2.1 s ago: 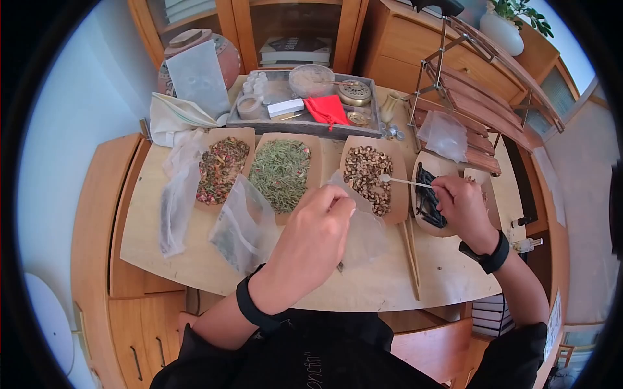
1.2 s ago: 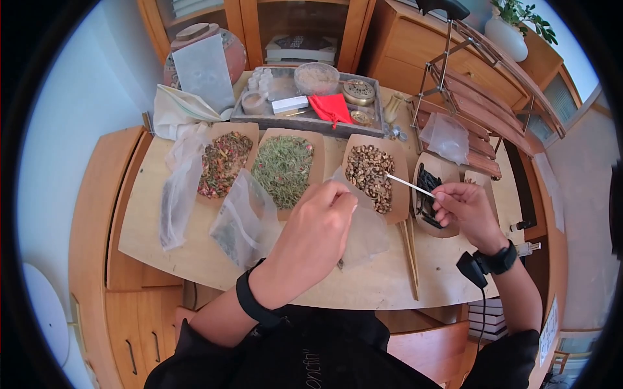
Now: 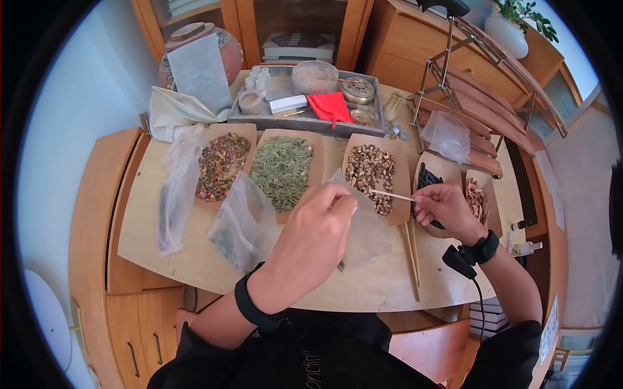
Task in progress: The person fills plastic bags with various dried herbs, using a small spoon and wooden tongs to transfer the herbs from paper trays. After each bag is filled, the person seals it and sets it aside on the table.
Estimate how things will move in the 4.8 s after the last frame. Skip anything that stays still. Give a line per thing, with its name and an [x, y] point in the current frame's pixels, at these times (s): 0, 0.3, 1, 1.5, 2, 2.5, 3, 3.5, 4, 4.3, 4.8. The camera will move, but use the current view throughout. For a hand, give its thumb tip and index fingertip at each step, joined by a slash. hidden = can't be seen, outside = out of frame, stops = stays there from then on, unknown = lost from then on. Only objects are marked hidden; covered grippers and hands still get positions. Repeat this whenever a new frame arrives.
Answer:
small white plastic spoon: [392, 195] [399, 191] [419, 185] [394, 185] [396, 181] [401, 211] [408, 197] [395, 191] [415, 199] [412, 200] [397, 196]
right hand: [417, 197]/[412, 200] [425, 198]/[419, 199] [468, 197]/[463, 193] [421, 189]/[417, 190] [423, 190]/[416, 191] [445, 216]/[439, 215] [441, 199]/[438, 202] [421, 196]/[416, 199] [453, 204]/[447, 205] [459, 210]/[455, 206] [424, 201]/[421, 205]

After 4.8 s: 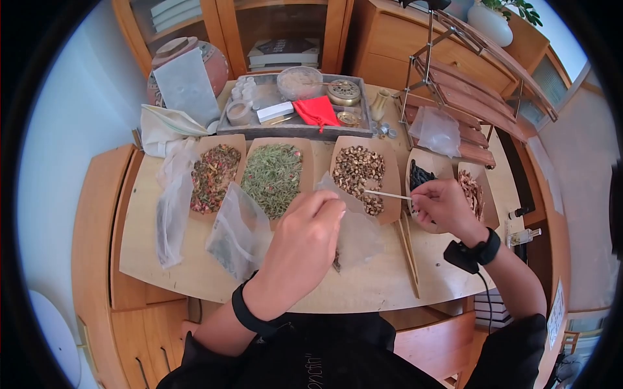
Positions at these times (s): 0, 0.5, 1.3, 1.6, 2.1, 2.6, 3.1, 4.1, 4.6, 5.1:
small white plastic spoon: [388, 194] [386, 186] [405, 179] [395, 174] [385, 179] [404, 198] [409, 181] [403, 182] [405, 189] [383, 194]
right hand: [416, 197]/[413, 201] [414, 192]/[408, 194] [449, 188]/[443, 190] [426, 180]/[423, 181] [409, 183]/[404, 186] [443, 198]/[437, 200] [442, 182]/[440, 182] [437, 187]/[430, 189] [451, 196]/[445, 195] [408, 194]/[404, 198]

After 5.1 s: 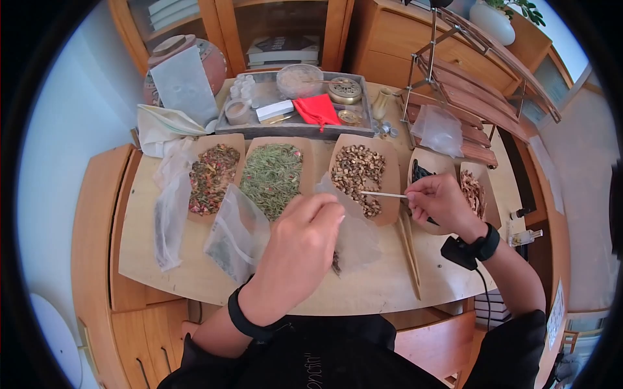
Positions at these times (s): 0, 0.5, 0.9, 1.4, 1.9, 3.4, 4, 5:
small white plastic spoon: [385, 194] [386, 184] [404, 199] [406, 188] [378, 187] [378, 181] [398, 181] [391, 201]
right hand: [410, 195]/[406, 199] [413, 188]/[407, 190] [444, 201]/[438, 203] [439, 191]/[436, 192] [405, 188]/[400, 190] [403, 183]/[399, 186] [429, 186]/[424, 189] [422, 201]/[419, 204]

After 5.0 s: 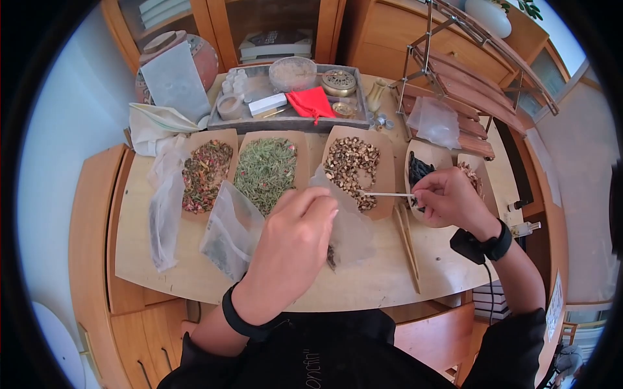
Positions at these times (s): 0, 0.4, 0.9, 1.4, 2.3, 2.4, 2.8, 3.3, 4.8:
small white plastic spoon: [388, 194] [379, 190] [402, 187] [402, 179] [381, 169] [385, 169] [391, 203] [401, 188] [386, 214]
right hand: [420, 193]/[417, 197] [404, 191]/[400, 195] [441, 190]/[435, 193] [454, 188]/[449, 186] [410, 172]/[405, 175] [417, 173]/[411, 176] [439, 202]/[434, 204] [434, 188]/[432, 188] [437, 216]/[432, 216]

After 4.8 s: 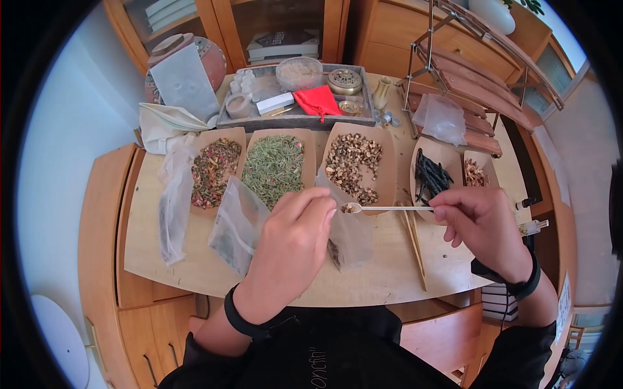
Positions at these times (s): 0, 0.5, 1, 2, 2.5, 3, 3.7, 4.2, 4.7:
small white plastic spoon: [389, 208] [391, 182] [374, 177] [392, 211] [402, 146] [394, 147] [403, 157] [380, 173] [385, 166]
translucent sachet bag: [346, 224] [343, 221] [341, 220] [350, 220] [349, 219] [352, 219] [358, 220] [351, 222] [351, 221]
left hand: [330, 214]/[330, 206] [326, 217]/[328, 208] [323, 217]/[326, 208] [334, 215]/[336, 204] [332, 217]/[334, 206] [335, 216]/[337, 206] [339, 215]/[343, 206] [332, 218]/[335, 207] unknown
right hand: [440, 210]/[435, 210] [425, 184]/[424, 189] [403, 179]/[398, 182] [444, 215]/[441, 212] [434, 153]/[433, 152] [429, 154]/[426, 152] [436, 163]/[433, 158] [404, 172]/[400, 176] [414, 170]/[408, 173]

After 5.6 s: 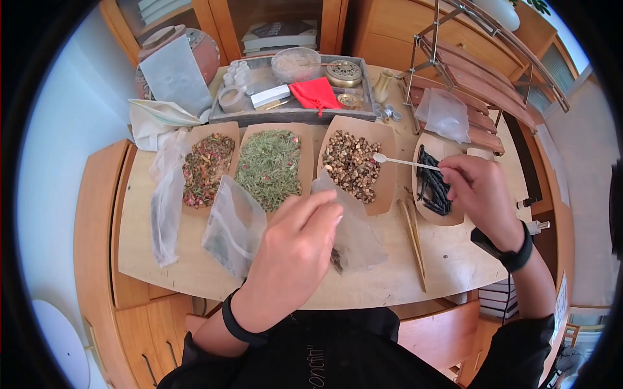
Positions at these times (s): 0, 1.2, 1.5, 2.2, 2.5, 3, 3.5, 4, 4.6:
small white plastic spoon: [408, 163] [402, 179] [399, 212] [378, 184] [382, 175] [409, 199] [404, 167] [375, 174] [402, 180]
right hand: [449, 172]/[443, 170] [443, 183]/[437, 186] [452, 215]/[447, 213] [405, 183]/[402, 187] [411, 177]/[406, 180] [456, 197]/[449, 199] [443, 172]/[439, 172] [404, 173]/[401, 178] [446, 182]/[441, 185]

